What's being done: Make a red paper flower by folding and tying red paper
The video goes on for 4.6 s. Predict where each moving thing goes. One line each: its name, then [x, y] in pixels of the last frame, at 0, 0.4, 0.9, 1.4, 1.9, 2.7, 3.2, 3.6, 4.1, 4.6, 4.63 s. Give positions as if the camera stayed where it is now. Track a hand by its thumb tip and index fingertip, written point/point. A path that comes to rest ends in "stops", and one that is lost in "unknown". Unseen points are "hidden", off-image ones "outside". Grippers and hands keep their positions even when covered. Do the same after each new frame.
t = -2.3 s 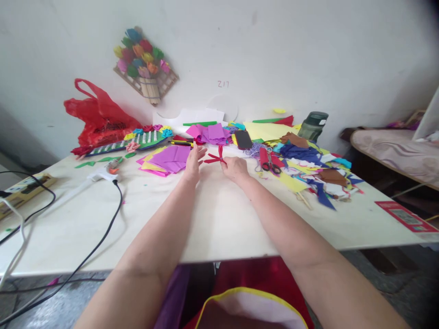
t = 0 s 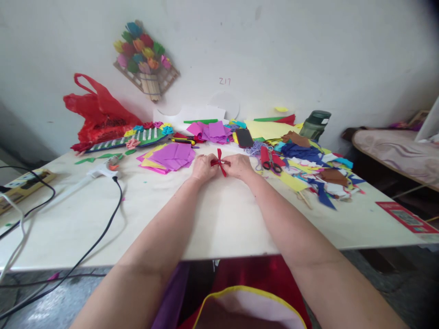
right hand: [224, 164]/[223, 165] [223, 163]/[222, 164] [222, 161]/[221, 162] [223, 161]/[219, 162] [224, 163]/[220, 163] [224, 165]/[221, 167] [223, 166]/[220, 166] [229, 158]/[224, 154] [229, 160]/[225, 157] stops

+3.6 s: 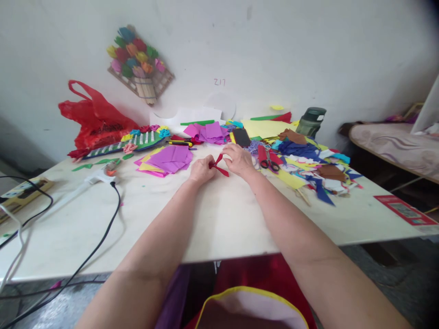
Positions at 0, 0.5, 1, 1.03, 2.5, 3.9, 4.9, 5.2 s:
right hand: [226, 159]/[221, 154] [226, 161]/[222, 158] [224, 162]/[223, 159] [224, 162]/[223, 159] [222, 165]/[220, 164] [219, 164]/[216, 164] [218, 166]/[219, 166] [221, 166]/[221, 168]

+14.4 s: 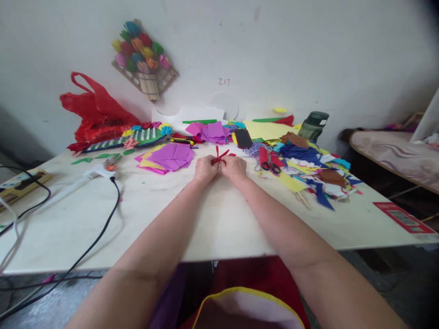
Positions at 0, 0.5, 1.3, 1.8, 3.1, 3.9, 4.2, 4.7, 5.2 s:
right hand: [222, 162]/[221, 161] [223, 163]/[221, 163] [223, 164]/[221, 164] [233, 145]/[228, 153] [226, 149]/[224, 153] [218, 164]/[217, 158] [222, 160]/[221, 159] [224, 155]/[222, 152] [222, 159]/[222, 155]

